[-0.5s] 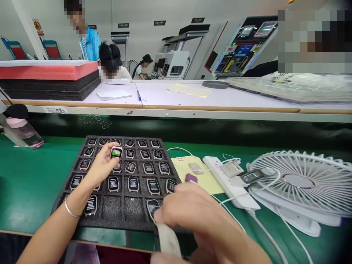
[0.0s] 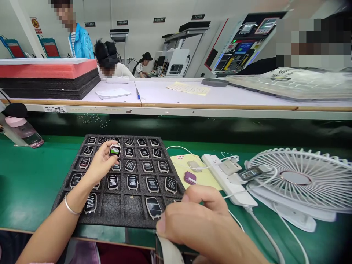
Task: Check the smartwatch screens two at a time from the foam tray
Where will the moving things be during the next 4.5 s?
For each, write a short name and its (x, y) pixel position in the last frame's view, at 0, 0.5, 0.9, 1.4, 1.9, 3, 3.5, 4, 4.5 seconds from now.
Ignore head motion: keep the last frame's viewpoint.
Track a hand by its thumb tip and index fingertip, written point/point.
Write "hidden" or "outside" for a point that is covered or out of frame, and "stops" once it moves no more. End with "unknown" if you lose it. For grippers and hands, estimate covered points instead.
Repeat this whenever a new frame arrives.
silver smartwatch body: (114, 151) (114, 151) (115, 151) (114, 152) (115, 152) (122, 155) (131, 169) (128, 163) (120, 154)
silver smartwatch body: (161, 229) (157, 222) (140, 156) (138, 154) (155, 157) (178, 174) (156, 161) (144, 153) (135, 148)
left hand: (118, 158)/(117, 143) (118, 158)/(117, 144) (119, 157)/(118, 144) (119, 158)/(118, 144) (120, 158)/(118, 145) (127, 166)/(124, 147) (136, 181)/(136, 159) (130, 175)/(133, 152) (124, 162)/(121, 144)

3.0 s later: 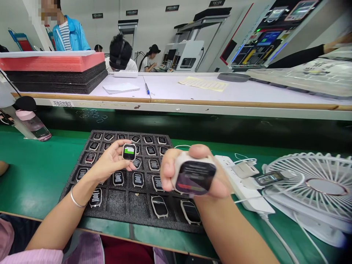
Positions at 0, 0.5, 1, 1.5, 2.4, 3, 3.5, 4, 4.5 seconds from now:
silver smartwatch body: (129, 152) (139, 166) (135, 160) (127, 151) (128, 152) (128, 154) (129, 154) (127, 152) (141, 172)
silver smartwatch body: (194, 176) (167, 160) (153, 151) (143, 145) (143, 147) (143, 148) (144, 148) (145, 142) (161, 102)
left hand: (134, 163)/(131, 144) (143, 179)/(144, 156) (138, 173)/(140, 149) (131, 159)/(128, 141) (129, 155)/(128, 144) (130, 157)/(129, 145) (130, 158)/(129, 146) (129, 158)/(128, 145) (143, 178)/(147, 166)

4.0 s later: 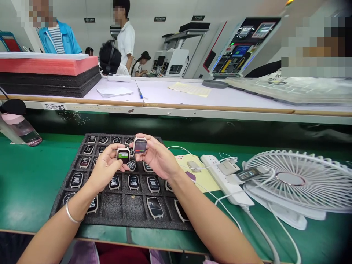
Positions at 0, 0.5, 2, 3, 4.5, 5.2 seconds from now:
silver smartwatch body: (123, 155) (138, 175) (136, 174) (127, 160) (127, 159) (125, 155)
silver smartwatch body: (140, 145) (155, 107) (156, 127) (145, 153) (144, 156) (139, 156)
left hand: (125, 162)/(124, 148) (139, 180)/(142, 168) (125, 156)/(140, 164) (130, 157)/(127, 150) (130, 160)/(128, 150) (125, 155)/(125, 146)
right hand: (144, 140)/(137, 137) (159, 97)/(149, 97) (157, 140)/(152, 116) (146, 161)/(142, 144) (144, 162)/(140, 148) (140, 162)/(137, 148)

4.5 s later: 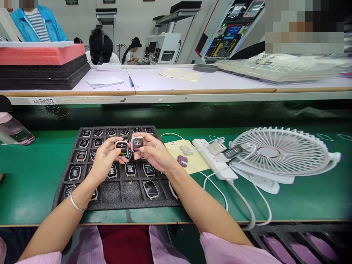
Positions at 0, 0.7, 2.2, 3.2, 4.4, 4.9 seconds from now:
silver smartwatch body: (122, 148) (120, 145) hidden (111, 192) stops
silver smartwatch body: (137, 144) (133, 144) (134, 191) stops
silver smartwatch body: (151, 189) (151, 189) (151, 189) (123, 144) (109, 149) (109, 149)
silver smartwatch body: (173, 190) (173, 190) (173, 190) hidden (121, 148) (122, 148)
left hand: (124, 148)/(122, 140) (119, 144)/(119, 136) (138, 191)/(135, 186) (129, 149)/(126, 137) (114, 151)/(110, 140) (114, 151)/(110, 140)
right hand: (137, 149)/(134, 136) (135, 150)/(130, 137) (166, 181)/(164, 175) unknown

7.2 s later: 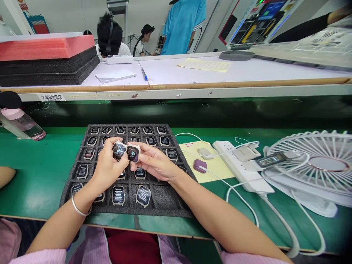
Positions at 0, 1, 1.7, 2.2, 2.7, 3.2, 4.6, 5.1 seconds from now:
silver smartwatch body: (119, 150) (122, 148) (124, 149) (124, 149) (125, 149) (127, 151) (125, 147) hidden
silver smartwatch body: (133, 153) (137, 148) (138, 149) (138, 150) (139, 149) (139, 150) (137, 147) (151, 184)
right hand: (138, 156)/(127, 145) (137, 153)/(134, 141) (135, 154)/(133, 142) (136, 156)/(133, 142) (134, 157)/(134, 141) (135, 151)/(134, 143) (135, 153)/(133, 139) (154, 213)/(141, 159)

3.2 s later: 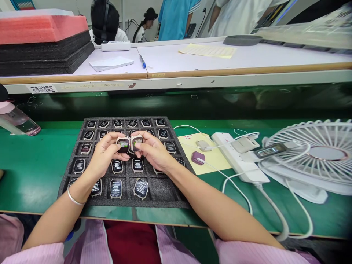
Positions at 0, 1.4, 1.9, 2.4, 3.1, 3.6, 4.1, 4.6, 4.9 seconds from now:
silver smartwatch body: (123, 145) (121, 141) hidden hidden (118, 111) (120, 123) (121, 117) stops
silver smartwatch body: (136, 144) (134, 141) (146, 180) hidden (151, 108) (148, 118) (147, 117) stops
right hand: (132, 145)/(131, 136) (132, 147)/(130, 132) (149, 210)/(136, 153) unknown

